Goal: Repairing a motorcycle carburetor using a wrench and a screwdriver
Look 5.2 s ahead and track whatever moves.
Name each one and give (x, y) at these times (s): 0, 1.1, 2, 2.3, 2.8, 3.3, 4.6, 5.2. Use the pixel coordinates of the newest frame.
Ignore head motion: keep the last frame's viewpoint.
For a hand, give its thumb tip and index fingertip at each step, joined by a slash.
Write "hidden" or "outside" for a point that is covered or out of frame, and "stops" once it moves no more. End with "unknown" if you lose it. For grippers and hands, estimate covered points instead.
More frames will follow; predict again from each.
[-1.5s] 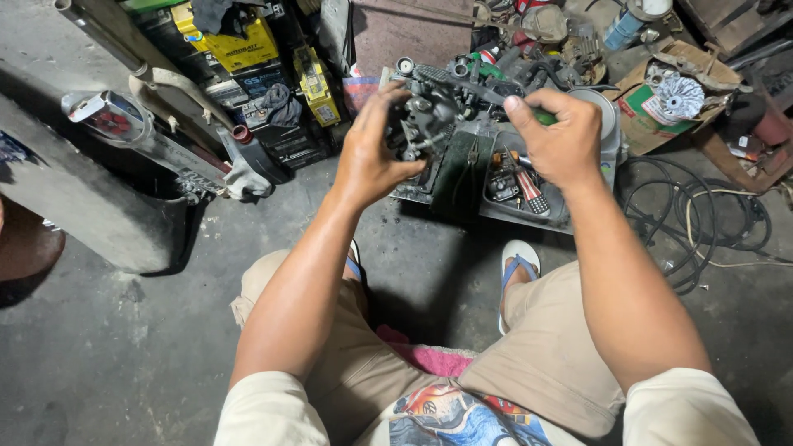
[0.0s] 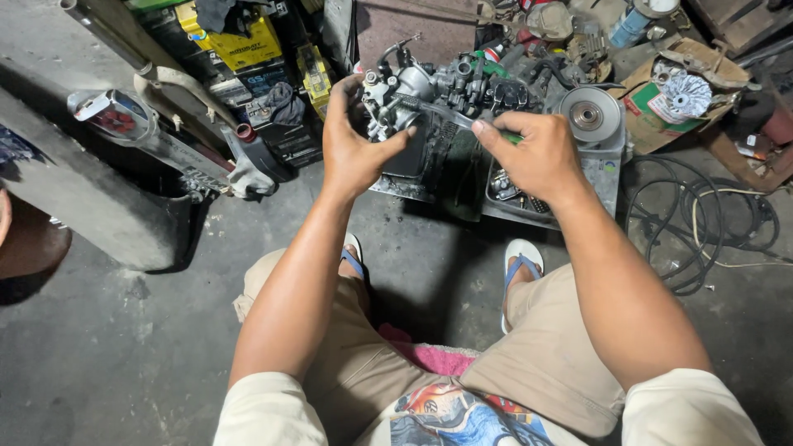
grey metal carburetor body: (394, 99) (392, 103) (390, 101) (393, 101) (366, 88) (393, 86) (435, 95) (423, 97)
green-handled cleaning brush: (461, 120) (449, 111) (454, 106) (449, 110) (462, 104) (453, 67) (468, 41) (449, 50)
left hand: (408, 135)/(367, 78) (409, 130)/(368, 85) (401, 133)/(362, 80) (409, 131)/(370, 77) (386, 110)/(338, 86) (393, 97)/(364, 92) (444, 145)/(409, 49) (432, 131)/(394, 65)
right hand: (482, 128)/(494, 128) (472, 127)/(481, 120) (474, 123)/(484, 125) (471, 127)/(480, 125) (480, 121)/(486, 128) (440, 120)/(459, 110) (470, 69)/(461, 94) (458, 74)/(453, 107)

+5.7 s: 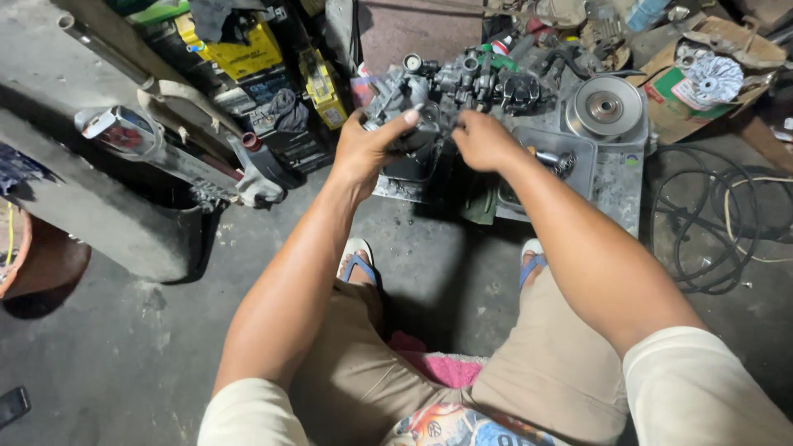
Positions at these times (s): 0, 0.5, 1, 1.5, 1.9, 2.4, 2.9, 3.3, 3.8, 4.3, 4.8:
grey metal carburetor body: (396, 104) (380, 111) (381, 108) (389, 105) (387, 100) (382, 97) (379, 104) (387, 107) (389, 107) (393, 110) (385, 106)
green-handled cleaning brush: (451, 128) (443, 149) (449, 142) (484, 76) (454, 96) (463, 95) (455, 111) (458, 104) (454, 106) stops
left hand: (420, 111)/(393, 110) (411, 114)/(374, 111) (409, 122)/(364, 104) (410, 129)/(367, 93) (403, 131)/(355, 79) (397, 127)/(354, 72) (401, 140)/(368, 70) (406, 127)/(379, 72) (404, 131)/(384, 75) (406, 128)/(390, 76) (393, 130)/(381, 71)
right hand: (456, 135)/(459, 133) (456, 155)/(460, 166) (462, 150)/(465, 152) (484, 94)/(495, 120) (475, 107)/(485, 115) (480, 102)/(490, 107) (476, 117)/(488, 114) (481, 111)/(501, 106) (476, 111)/(495, 108) (474, 117)/(493, 113) (475, 118)/(495, 109)

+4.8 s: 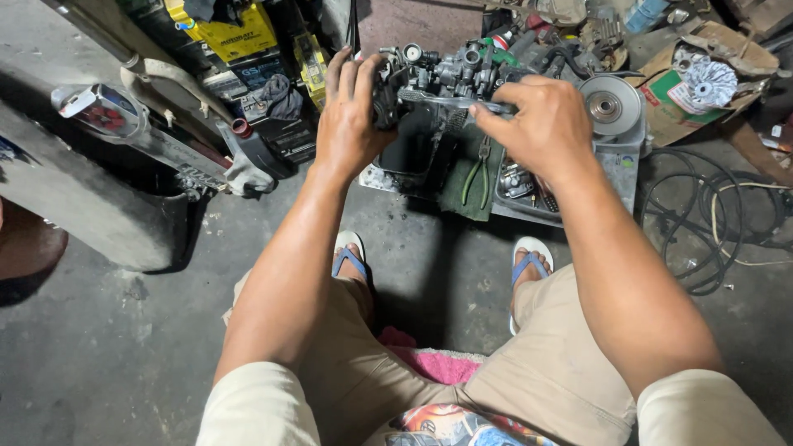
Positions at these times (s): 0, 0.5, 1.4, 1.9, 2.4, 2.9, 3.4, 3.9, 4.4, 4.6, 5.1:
grey metal carburetor body: (385, 94) (385, 93) (389, 93) (385, 81) (416, 124) (423, 150) (411, 119) (396, 95) (399, 100) (399, 97) (403, 104)
green-handled cleaning brush: (456, 103) (466, 93) (466, 92) (490, 74) (473, 107) (472, 109) (467, 107) (488, 80) (481, 90) (479, 93) (471, 113)
left hand: (393, 120)/(382, 57) (393, 121)/(382, 51) (397, 124)/(385, 56) (393, 115)/(361, 45) (413, 163)/(410, 81) (404, 189)/(411, 114) (407, 157)/(401, 80) (407, 131)/(373, 62) (413, 129)/(375, 66) (411, 129)/(370, 65) (414, 139)/(387, 78)
right hand: (480, 110)/(500, 100) (492, 98)/(513, 94) (490, 102)/(509, 93) (513, 80)/(530, 79) (487, 101)/(512, 93) (468, 110)/(482, 97) (479, 104)/(503, 100) (512, 82)/(529, 111) (503, 90)/(524, 104) (503, 95)/(528, 96) (490, 111)/(520, 95)

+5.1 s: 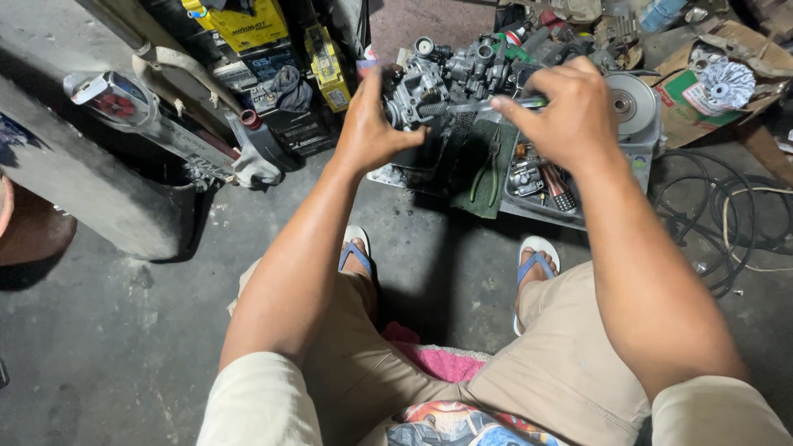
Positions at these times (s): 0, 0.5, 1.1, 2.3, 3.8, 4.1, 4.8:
grey metal carburetor body: (413, 97) (413, 112) (411, 112) (401, 82) (422, 103) (428, 111) (404, 88)
green-handled cleaning brush: (481, 107) (494, 91) (499, 87) (504, 71) (490, 71) (470, 86) (486, 73)
left hand: (423, 132)/(397, 69) (409, 143)/(386, 89) (409, 139)/(388, 88) (416, 116)/(380, 52) (425, 138)/(405, 63) (428, 144)/(413, 70) (414, 117)/(376, 54)
right hand: (501, 104)/(531, 89) (514, 81)/(542, 66) (515, 75)/(547, 65) (526, 71)/(552, 80) (510, 71)/(534, 74) (489, 87)/(510, 91) (508, 72)/(532, 83)

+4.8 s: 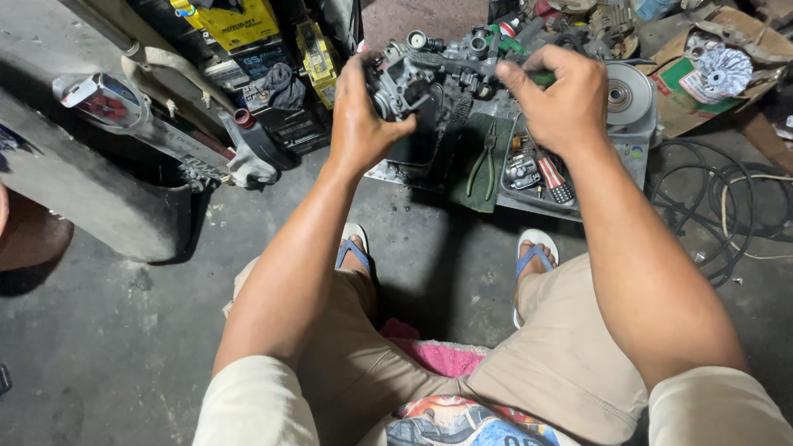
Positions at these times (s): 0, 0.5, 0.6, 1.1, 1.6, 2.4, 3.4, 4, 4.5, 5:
grey metal carburetor body: (399, 87) (374, 68) (375, 68) (377, 68) (379, 72) (410, 105) (404, 97) (405, 87) stops
green-handled cleaning brush: (481, 69) (456, 95) (454, 95) (469, 80) (466, 85) (467, 89) (476, 68) (485, 60) (488, 69) (485, 72)
left hand: (410, 115)/(370, 52) (394, 95)/(345, 48) (396, 96)/(346, 50) (400, 96)/(347, 50) (401, 101)/(351, 47) (408, 146)/(391, 68) (407, 136)/(384, 64) (412, 118)/(372, 51) stops
right hand: (503, 68)/(528, 78) (483, 103)/(496, 104) (480, 103)/(492, 106) (493, 89)/(504, 94) (491, 92)/(510, 85) (493, 91)/(517, 75) (500, 74)/(530, 80) (508, 70)/(528, 71) (511, 74)/(532, 73) (510, 77)/(533, 73)

